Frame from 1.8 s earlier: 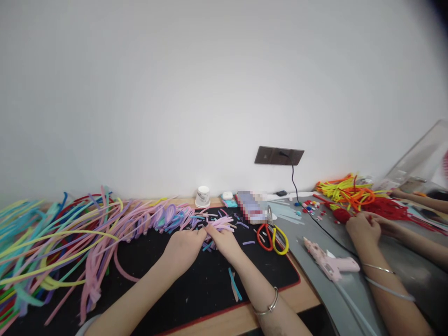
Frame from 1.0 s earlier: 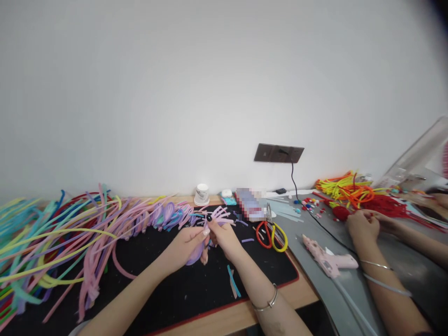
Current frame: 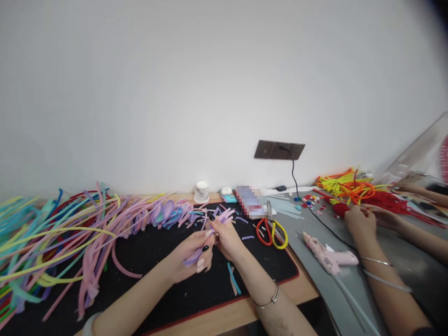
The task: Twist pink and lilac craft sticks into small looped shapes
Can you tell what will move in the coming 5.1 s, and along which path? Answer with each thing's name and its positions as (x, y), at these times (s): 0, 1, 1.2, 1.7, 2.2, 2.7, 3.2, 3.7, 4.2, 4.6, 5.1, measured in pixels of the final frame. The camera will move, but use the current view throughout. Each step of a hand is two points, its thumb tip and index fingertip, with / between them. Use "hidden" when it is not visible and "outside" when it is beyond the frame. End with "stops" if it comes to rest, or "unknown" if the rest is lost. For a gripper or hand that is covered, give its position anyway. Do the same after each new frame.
lilac pipe cleaner bundle: (204, 244) (202, 242) (203, 243) (199, 228) (198, 230) (191, 223) (192, 216) (199, 232) (200, 233) (199, 237) (195, 239)
red and yellow scissors: (270, 227) (270, 227) (270, 227) (267, 223) (270, 222) (246, 234) (237, 243) (230, 246) stops
left hand: (212, 231)/(206, 248) (211, 232)/(202, 248) (209, 235)/(202, 249) (205, 226)/(207, 227) (206, 228)/(206, 232) (198, 221)/(199, 222) (196, 219)/(196, 225) (205, 228)/(199, 238) (206, 230)/(199, 240) stops
right hand: (210, 218)/(214, 227) (206, 224)/(214, 233) (207, 224)/(214, 234) (266, 227)/(266, 226) (270, 231)/(279, 223) (239, 236)/(247, 238) (229, 246)/(240, 252) (223, 251)/(235, 255) (224, 251)/(234, 258) (224, 252)/(242, 259) (224, 249)/(239, 262)

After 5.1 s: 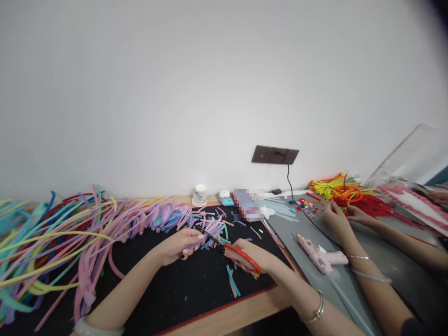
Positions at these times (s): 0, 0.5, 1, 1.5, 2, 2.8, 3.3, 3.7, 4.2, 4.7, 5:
lilac pipe cleaner bundle: (195, 242) (191, 237) (196, 236) (202, 226) (199, 227) (206, 231) stops
red and yellow scissors: (230, 248) (234, 244) (238, 240) (246, 241) stops
left hand: (207, 235)/(200, 245) (202, 228)/(201, 236) (201, 242)/(203, 237) (204, 227)/(203, 226) (202, 226)/(202, 222) (203, 234)/(205, 235) (203, 235)/(204, 235) (204, 236)/(206, 235) (202, 232)/(203, 232) (198, 227)/(199, 236) (200, 228)/(200, 234)

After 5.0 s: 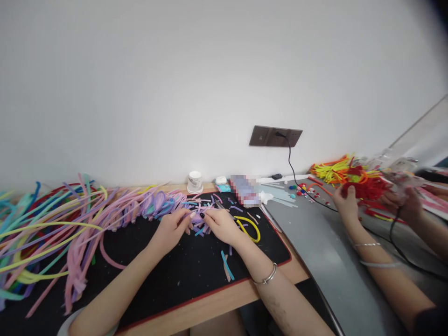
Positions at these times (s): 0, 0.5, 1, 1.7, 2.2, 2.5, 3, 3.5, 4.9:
lilac pipe cleaner bundle: (197, 219) (197, 222) (195, 217) (193, 213) (161, 200) stops
left hand: (193, 215)/(194, 221) (193, 216)/(191, 229) (189, 211)/(189, 222) (188, 211)/(186, 223) (156, 193)/(155, 200) (158, 190)/(156, 195) (99, 182)/(103, 184) (81, 213)/(93, 212) (82, 193)/(88, 186)
right hand: (204, 216)/(210, 226) (202, 218)/(203, 227) (204, 214)/(206, 224) (205, 212)/(205, 220) (210, 209)/(211, 222) stops

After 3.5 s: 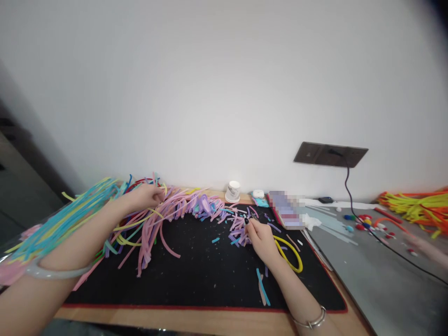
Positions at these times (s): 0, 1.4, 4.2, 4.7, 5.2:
pair of pink pipe cleaners: hidden hidden (133, 174) (161, 174) (233, 232)
left hand: (153, 203)/(158, 203) (156, 188)/(159, 183) (127, 158)/(128, 157) (169, 159)/(170, 159) (246, 223)/(242, 232)
right hand: (248, 223)/(250, 235) (250, 222)/(251, 236) (151, 208)/(143, 188) (176, 220)/(162, 208) (250, 208)/(251, 215)

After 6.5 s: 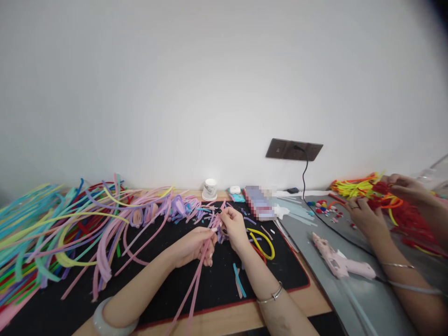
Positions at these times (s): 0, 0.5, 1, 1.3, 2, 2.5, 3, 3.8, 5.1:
pair of pink pipe cleaners: (204, 253) (198, 252) (195, 258) (194, 259) (204, 261) (202, 259) (207, 265) (201, 263) (233, 235)
left hand: (219, 229)/(216, 242) (216, 221)/(214, 232) (217, 225)/(210, 237) (217, 225)/(212, 238) (224, 236)/(218, 250) (220, 232)/(224, 240) (224, 242)/(221, 252) (220, 242)/(219, 252) (213, 266)/(205, 277)
right hand: (219, 210)/(223, 218) (213, 217)/(216, 225) (211, 217)/(210, 222) (212, 219)/(213, 224) (221, 214)/(226, 222) (221, 213)/(226, 220) (219, 215)/(225, 222) (232, 208)/(234, 220) (271, 201)/(269, 209)

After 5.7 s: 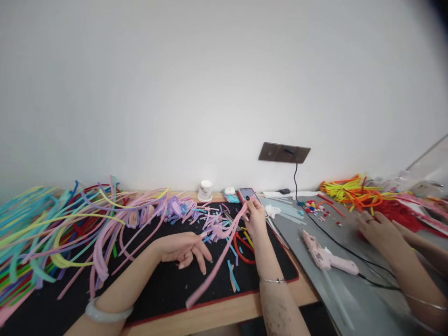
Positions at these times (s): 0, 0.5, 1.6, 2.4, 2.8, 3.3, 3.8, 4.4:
pair of pink pipe cleaners: (223, 255) (202, 257) (206, 243) (203, 236) (203, 233) (202, 233) (205, 233) (205, 236)
left hand: (206, 239)/(206, 267) (216, 240)/(213, 252) (210, 223)/(206, 234) (200, 217)/(200, 219) (197, 217)/(200, 216) (197, 217)/(200, 219) (200, 217)/(203, 214) (200, 213)/(202, 218)
right hand: (248, 198)/(252, 205) (216, 210)/(221, 217) (210, 220)/(209, 220) (209, 227)/(210, 222) (207, 233)/(205, 233) (204, 234)/(202, 238) (204, 234)/(199, 238) (205, 235)/(201, 242)

